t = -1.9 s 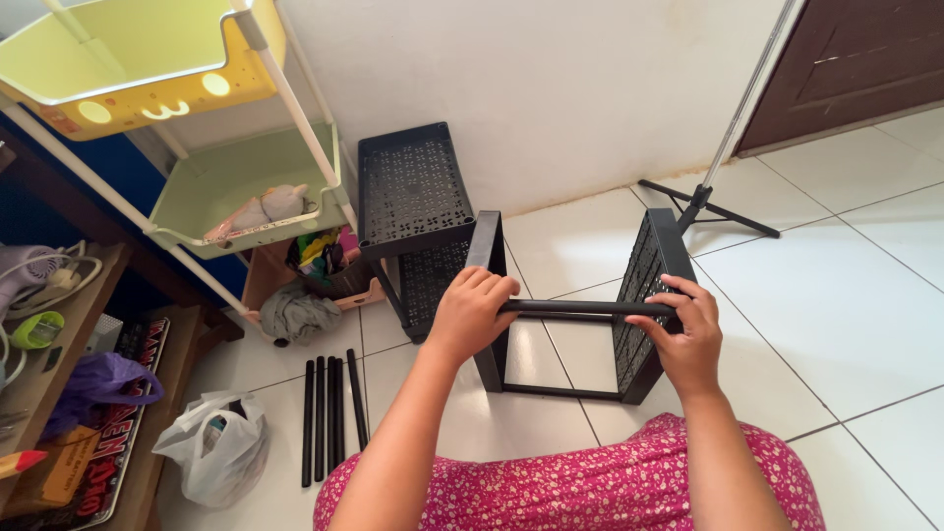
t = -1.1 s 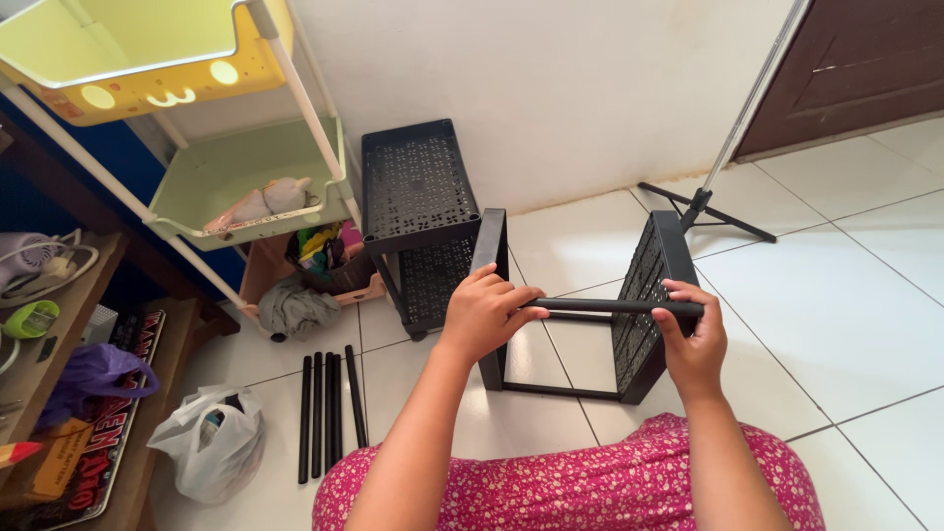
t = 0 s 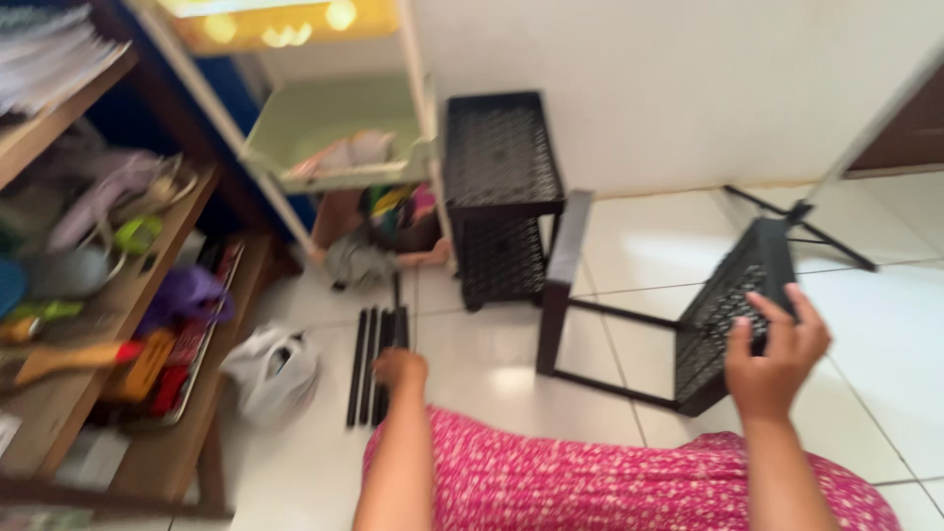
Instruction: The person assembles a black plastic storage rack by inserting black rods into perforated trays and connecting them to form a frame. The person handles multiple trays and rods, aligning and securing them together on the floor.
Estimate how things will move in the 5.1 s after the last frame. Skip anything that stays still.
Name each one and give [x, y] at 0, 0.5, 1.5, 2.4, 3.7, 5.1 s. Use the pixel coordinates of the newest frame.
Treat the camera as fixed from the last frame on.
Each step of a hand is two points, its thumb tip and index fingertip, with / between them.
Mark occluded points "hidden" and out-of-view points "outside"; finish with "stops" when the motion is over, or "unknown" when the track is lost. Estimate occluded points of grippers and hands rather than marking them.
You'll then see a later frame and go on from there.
black perforated tray: [562, 283] [562, 283] [562, 283] [583, 270] [593, 285] [593, 279]
black perforated tray with hooks: [733, 316] [742, 314] [748, 318] [755, 316] [747, 320] [751, 326]
black rod: [398, 332] [406, 348] [412, 344] [424, 350] stops
black rod: [615, 389] [615, 389] [615, 389] [625, 395] [619, 351] [665, 371]
black rod: [622, 314] [622, 314] [622, 314] [637, 327] [616, 391] [666, 407]
left hand: [405, 361]/[385, 359] [421, 368]/[399, 366] [430, 373]/[414, 366] [567, 347]/[551, 308] [573, 348]/[567, 319] [582, 366]/[580, 327]
right hand: [745, 322]/[754, 306] [761, 332]/[766, 311] [746, 336]/[842, 312] [719, 354]/[791, 355] [657, 355]/[660, 336] [587, 358]/[591, 339]

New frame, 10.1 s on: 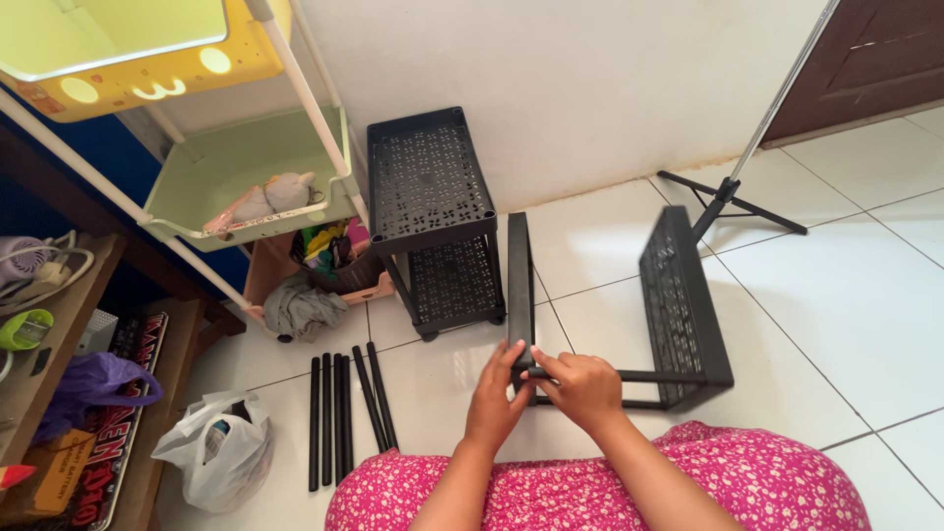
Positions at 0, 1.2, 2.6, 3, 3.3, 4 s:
black perforated tray with hooks: [681, 307] [669, 299] [660, 297] stops
black rod: [617, 376] [611, 369] [584, 359] [541, 321] [521, 315] [509, 296]
left hand: [531, 384]/[519, 344] [530, 384]/[529, 365] [600, 363]/[598, 349] [546, 326]/[550, 299] [526, 331]/[516, 291] [534, 335]/[493, 311]
right hand: [533, 375]/[535, 351] [544, 387]/[536, 357] [681, 348]/[705, 315] [665, 348]/[706, 310] [661, 352]/[703, 312] [674, 377]/[701, 345]

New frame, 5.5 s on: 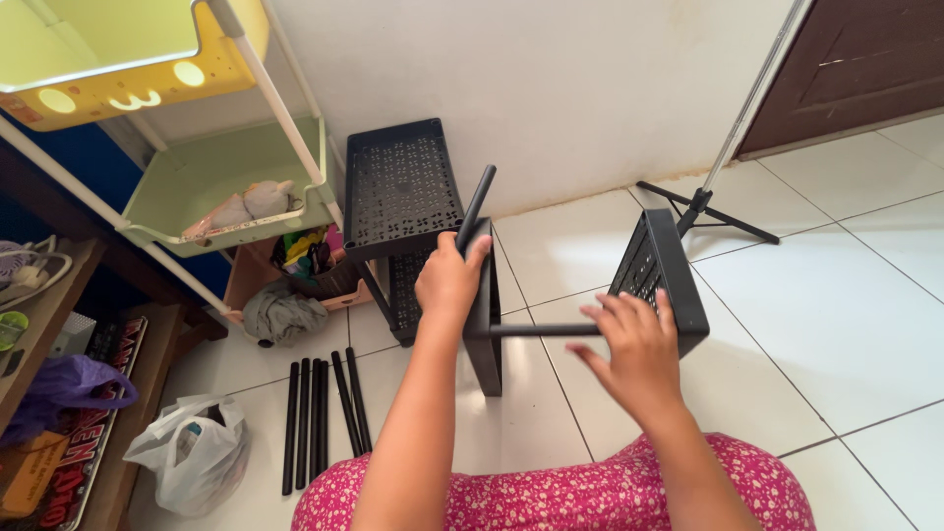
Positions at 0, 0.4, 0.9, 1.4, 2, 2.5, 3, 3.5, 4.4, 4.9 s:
black perforated tray: [484, 313] [485, 292] [485, 292] [485, 292] [485, 292] [485, 292] [485, 292] [489, 298] [487, 301] [493, 308]
black perforated tray with hooks: [658, 288] [658, 282] [634, 279] [615, 289] [647, 284] [656, 293] [659, 292] [657, 309] [650, 305] [665, 299]
black rod: [468, 229] [378, 291] [321, 392] [337, 398] [337, 412] stops
black rod: [568, 329] [568, 298] [548, 298] [528, 309] [560, 310] [565, 320] [576, 321] [590, 320] [586, 318] [596, 340]
left hand: [483, 236]/[450, 239] [379, 319]/[368, 303] [331, 393]/[325, 392] [358, 415]/[349, 413] [436, 342]/[438, 320] [532, 325]/[526, 308] [566, 322]/[552, 317] [501, 272]/[466, 251] [494, 271]/[465, 250] [491, 273]/[470, 250]
right hand: [566, 345]/[586, 308] [578, 315]/[592, 271] [584, 311]/[592, 278] [575, 319]/[581, 282] [585, 314]/[594, 297] [582, 324]/[592, 307] [580, 326]/[592, 308] [516, 342]/[523, 309] [502, 332]/[504, 312] [506, 378]/[503, 362]

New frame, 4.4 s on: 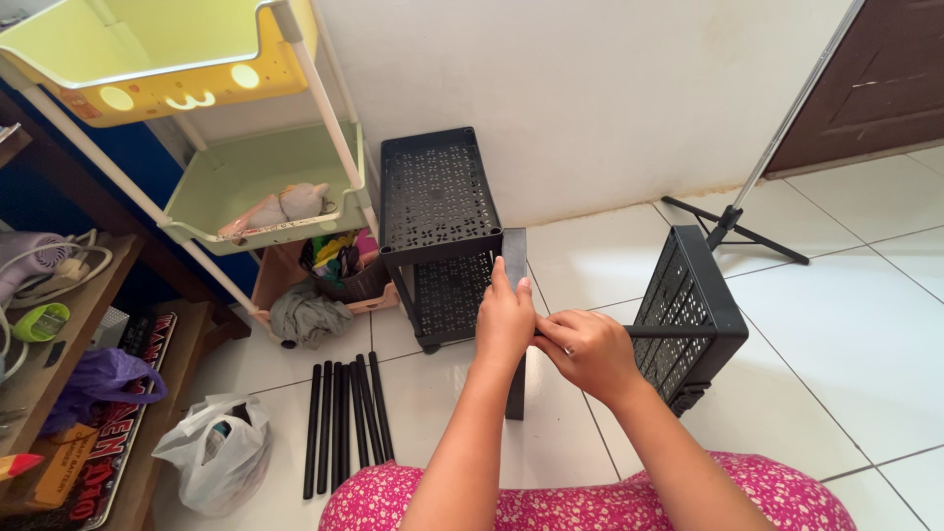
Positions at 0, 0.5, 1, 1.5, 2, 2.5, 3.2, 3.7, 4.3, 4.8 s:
black perforated tray: [515, 310] [520, 317] [512, 317] [520, 322] [520, 322] [520, 322] [520, 322] [520, 322] [521, 331] [595, 335]
black perforated tray with hooks: [686, 320] [697, 315] [707, 322] [718, 326] [705, 320] [693, 317] [683, 314] [697, 317] [702, 317] [628, 293]
black rod: [627, 330] [628, 353] [637, 342] [652, 342] [644, 338] [649, 362] [647, 358] [642, 354] [472, 273] [573, 270]
left hand: [524, 281]/[495, 259] [521, 282]/[499, 259] [519, 280]/[494, 257] [606, 339]/[602, 301] [629, 348]/[632, 328] [648, 368]/[638, 368] [630, 353]/[622, 379] [637, 356]/[626, 358] [503, 302]/[459, 301] [595, 307]/[560, 305]
right hand: [534, 341]/[536, 321] [533, 388]/[529, 371] [544, 360]/[547, 340] [596, 345]/[602, 318] [741, 309]/[754, 304] [739, 310]/[738, 305] [723, 308]/[723, 304] [736, 310]/[737, 306] [723, 308]/[727, 309] [634, 317]/[640, 314]

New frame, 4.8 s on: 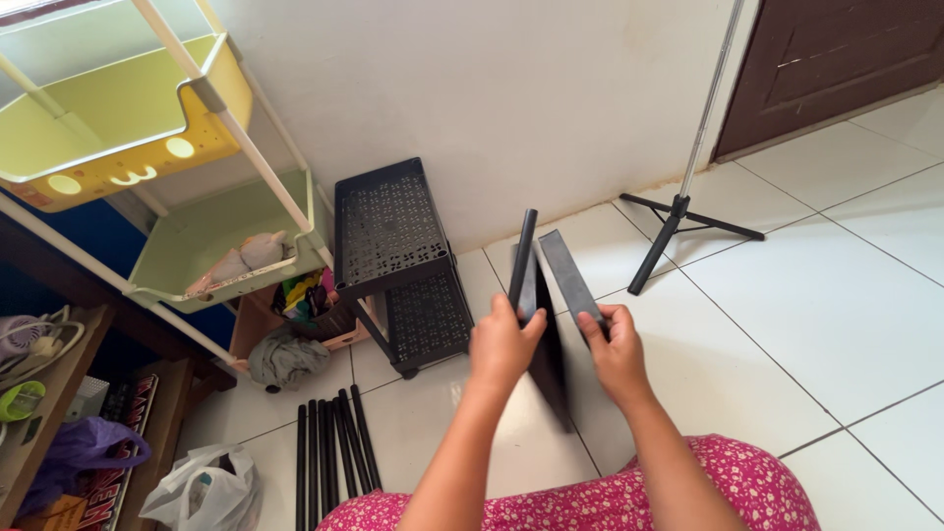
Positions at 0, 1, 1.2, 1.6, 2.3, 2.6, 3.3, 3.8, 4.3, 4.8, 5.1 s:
black perforated tray: [543, 339] [606, 343] [606, 352] [604, 351] [607, 352] [607, 351] [606, 354] [603, 349] [591, 346] [590, 344] [583, 344]
black perforated tray with hooks: [574, 295] [618, 367] [614, 370] [610, 367] [616, 362] [617, 360] [615, 363] [611, 357] [600, 355] [598, 353] [592, 353]
black rod: [518, 280] [514, 396] [506, 407] [511, 410] [527, 414] [522, 413] [499, 392] [486, 390] stops
left hand: [542, 312]/[511, 316] [526, 386]/[525, 397] [521, 402]/[522, 414] [529, 403]/[523, 419] [540, 410]/[543, 421] [537, 407]/[537, 419] [501, 407]/[493, 390] [488, 413]/[480, 398] [487, 420]/[480, 407] [487, 415]/[479, 398] [496, 414]/[488, 400]
right hand: [582, 317]/[589, 313] [541, 403]/[548, 397] [537, 415]/[542, 404] [536, 419]/[539, 404] [555, 426]/[559, 412] [567, 428]/[560, 417] [567, 425]/[552, 399] [587, 422]/[561, 401] [568, 423]/[553, 398] [556, 412]/[549, 394] [544, 402]/[541, 384]

